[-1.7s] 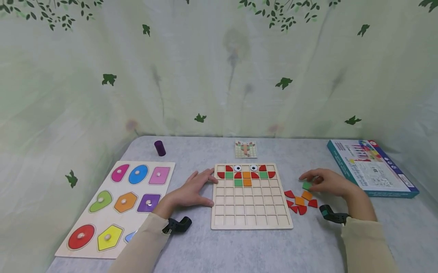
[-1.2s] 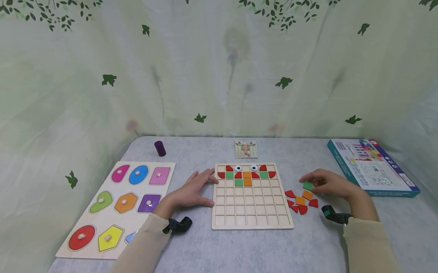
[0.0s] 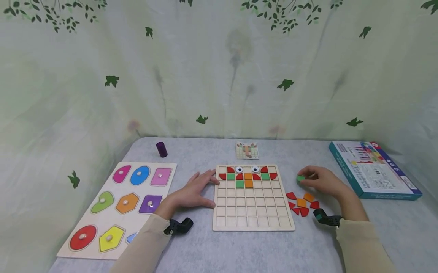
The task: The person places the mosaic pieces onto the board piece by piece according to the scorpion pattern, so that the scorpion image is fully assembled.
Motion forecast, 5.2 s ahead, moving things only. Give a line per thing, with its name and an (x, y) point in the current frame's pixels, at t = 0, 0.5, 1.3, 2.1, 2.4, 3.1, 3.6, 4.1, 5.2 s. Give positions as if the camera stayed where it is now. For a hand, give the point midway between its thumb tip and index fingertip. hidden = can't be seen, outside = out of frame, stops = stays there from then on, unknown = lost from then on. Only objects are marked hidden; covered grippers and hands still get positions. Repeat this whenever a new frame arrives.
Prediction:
green square tile: (300, 178) (292, 175) (280, 175) (265, 182) (263, 183) (257, 184) stops
right hand: (290, 181) (284, 176) (271, 175) (257, 183) (255, 184) (251, 184) (254, 184) (268, 184) (282, 195)

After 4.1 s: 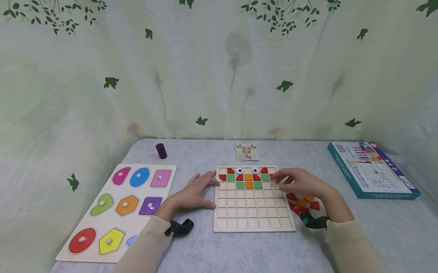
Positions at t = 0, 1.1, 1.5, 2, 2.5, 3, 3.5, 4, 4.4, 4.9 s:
red quarter-circle tile: (292, 196) (289, 194) (286, 189) (279, 187) (271, 185) (258, 186) (248, 190) (244, 191) stops
right hand: (268, 185) (282, 196) (278, 190) (269, 186) (262, 183) (251, 184) (240, 189) (236, 189) (234, 190) (234, 193)

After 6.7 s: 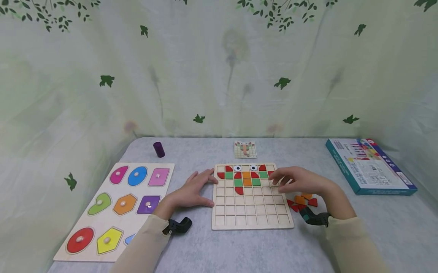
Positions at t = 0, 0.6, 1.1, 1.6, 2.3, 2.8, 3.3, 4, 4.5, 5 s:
orange square tile: (307, 196) (307, 196) (307, 196) (302, 191) (291, 181) (282, 179) (272, 179) (253, 185) (248, 190) (248, 190)
right hand: (267, 186) (289, 186) (298, 193) (294, 191) (285, 181) (275, 176) (266, 179) (248, 185) (243, 191) (243, 191)

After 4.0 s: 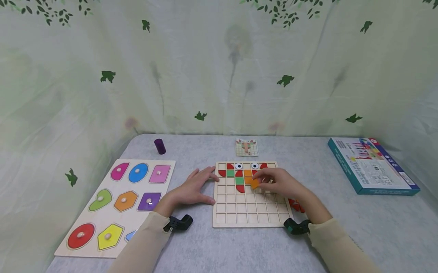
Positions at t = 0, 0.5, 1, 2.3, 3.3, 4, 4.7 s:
red quarter-circle tile: (315, 201) (315, 201) (315, 201) (315, 201) (307, 194) (298, 183) (291, 176)
right hand: (249, 183) (244, 189) (244, 189) (283, 186) (298, 191) (290, 184) (282, 178)

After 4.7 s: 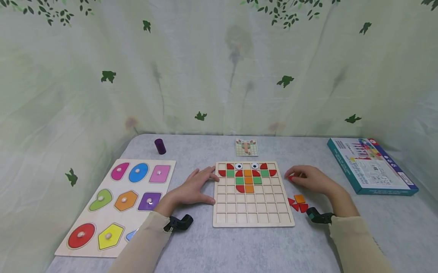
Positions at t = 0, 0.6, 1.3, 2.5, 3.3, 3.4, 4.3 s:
red quarter-circle tile: (291, 176) (282, 174) (276, 181) (261, 186) (258, 188) stops
right hand: (282, 179) (275, 176) (266, 179) (254, 185) (252, 187) stops

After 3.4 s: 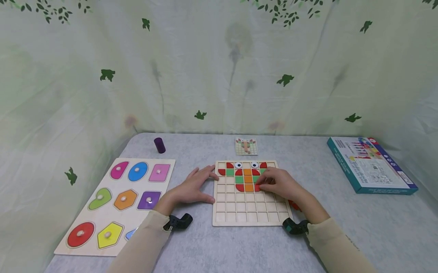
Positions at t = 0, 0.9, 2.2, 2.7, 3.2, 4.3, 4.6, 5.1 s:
orange square tile: hidden hidden (299, 198) (293, 189) (291, 180) (272, 182) (265, 183) (256, 187)
right hand: (251, 186) (251, 189) (287, 192) (285, 189) (283, 180) (264, 178) (257, 179) (248, 187)

